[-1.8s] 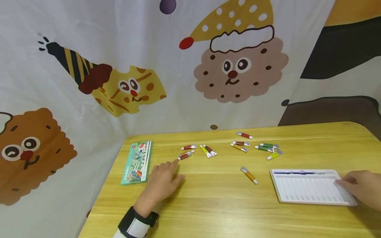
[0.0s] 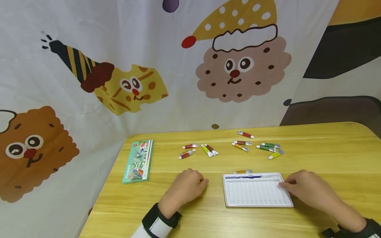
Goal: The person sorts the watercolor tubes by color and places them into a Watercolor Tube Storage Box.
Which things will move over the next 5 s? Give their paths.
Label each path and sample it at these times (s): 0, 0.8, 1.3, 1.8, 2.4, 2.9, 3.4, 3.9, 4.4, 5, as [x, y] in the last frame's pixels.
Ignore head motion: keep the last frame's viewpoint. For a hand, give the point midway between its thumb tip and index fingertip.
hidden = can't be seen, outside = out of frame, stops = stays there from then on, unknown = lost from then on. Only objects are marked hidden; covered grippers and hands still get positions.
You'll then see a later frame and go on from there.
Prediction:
white plastic paint tray: [257, 190] [238, 190] [234, 189] stops
left hand: [207, 186] [210, 187] [206, 185] [206, 184] [208, 183] [208, 183] [207, 183] [200, 167] [189, 153] [192, 154]
right hand: [285, 189] [265, 190] [262, 189] [261, 187] [261, 186] [256, 172] [246, 169] [246, 169] [251, 171] [262, 180]

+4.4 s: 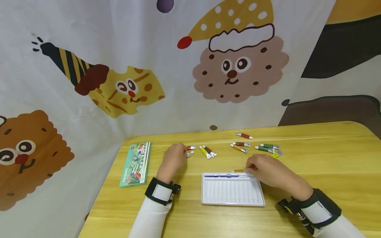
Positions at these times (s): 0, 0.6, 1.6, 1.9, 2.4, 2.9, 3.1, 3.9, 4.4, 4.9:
ochre paint tube: hidden hidden [193, 150] [206, 154] [222, 169] [216, 164] [219, 161] [209, 178] [207, 187] [207, 189]
left hand: [187, 155] [190, 156] [195, 154] [211, 157] [228, 172] [231, 172] [232, 169] [212, 179] [209, 189] [210, 191]
right hand: [250, 172] [261, 182] [259, 181] [250, 171] [235, 171] [232, 177] [233, 178] [264, 186] [262, 189] [262, 190]

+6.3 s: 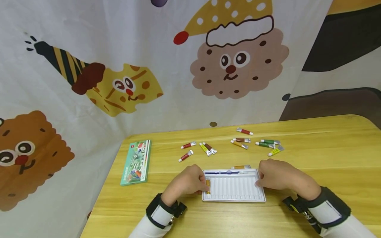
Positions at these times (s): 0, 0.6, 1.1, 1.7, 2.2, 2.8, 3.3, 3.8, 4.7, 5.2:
orange paint tube: [241, 167] [241, 167] [241, 167] [240, 167] [238, 167] [239, 165] [237, 161] [228, 174] [211, 170] [210, 183]
left hand: [208, 191] [207, 188] [207, 188] [208, 187] [208, 187] [208, 188] [211, 179] [231, 176] [214, 172] [211, 182]
right hand: [262, 186] [262, 186] [250, 165] [248, 169] [247, 169] [249, 168] [248, 164] [237, 174] [263, 177] [266, 182]

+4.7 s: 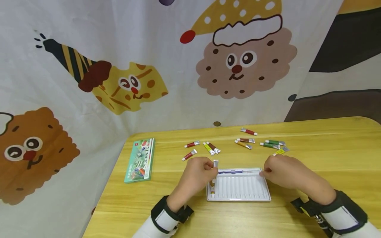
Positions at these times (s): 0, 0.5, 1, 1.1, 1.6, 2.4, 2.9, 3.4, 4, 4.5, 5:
orange paint tube: [215, 170] [214, 182] [214, 185] [214, 186] [216, 187] stops
left hand: [218, 171] [215, 181] [215, 184] [215, 185] [215, 188] [216, 190] [217, 193] [215, 186] stops
right hand: [268, 178] [271, 183] [269, 186] [269, 186] [268, 186] [268, 186] [268, 186] [268, 186] [262, 172] [251, 149] [253, 148]

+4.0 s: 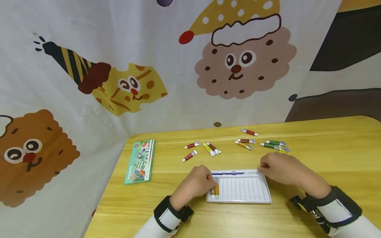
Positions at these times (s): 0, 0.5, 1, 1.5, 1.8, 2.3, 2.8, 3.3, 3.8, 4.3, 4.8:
golden yellow paint tube: [243, 145] [243, 145] [245, 144] [244, 151] [236, 166] [234, 179] [234, 178] [219, 179] [218, 188] [222, 189] [222, 188]
left hand: [214, 186] [215, 187] [216, 186] [223, 170] [231, 169] [237, 182] [235, 182] [224, 181] [217, 189] [220, 188] [223, 194]
right hand: [263, 173] [251, 150] [253, 149] [254, 156] [248, 172] [242, 183] [242, 180] [269, 184] [270, 189] stops

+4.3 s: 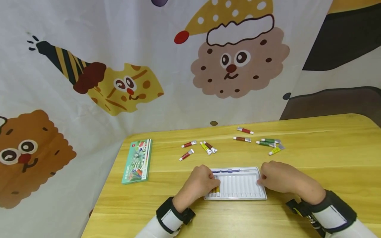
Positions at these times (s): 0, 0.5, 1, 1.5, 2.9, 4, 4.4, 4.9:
red paint tube: [186, 155] [186, 155] [186, 155] [186, 155] [188, 161] [206, 171] [218, 179] [221, 185]
left hand: [216, 186] [219, 191] [218, 190] [218, 187] [190, 165] [210, 173] [221, 182] [223, 191]

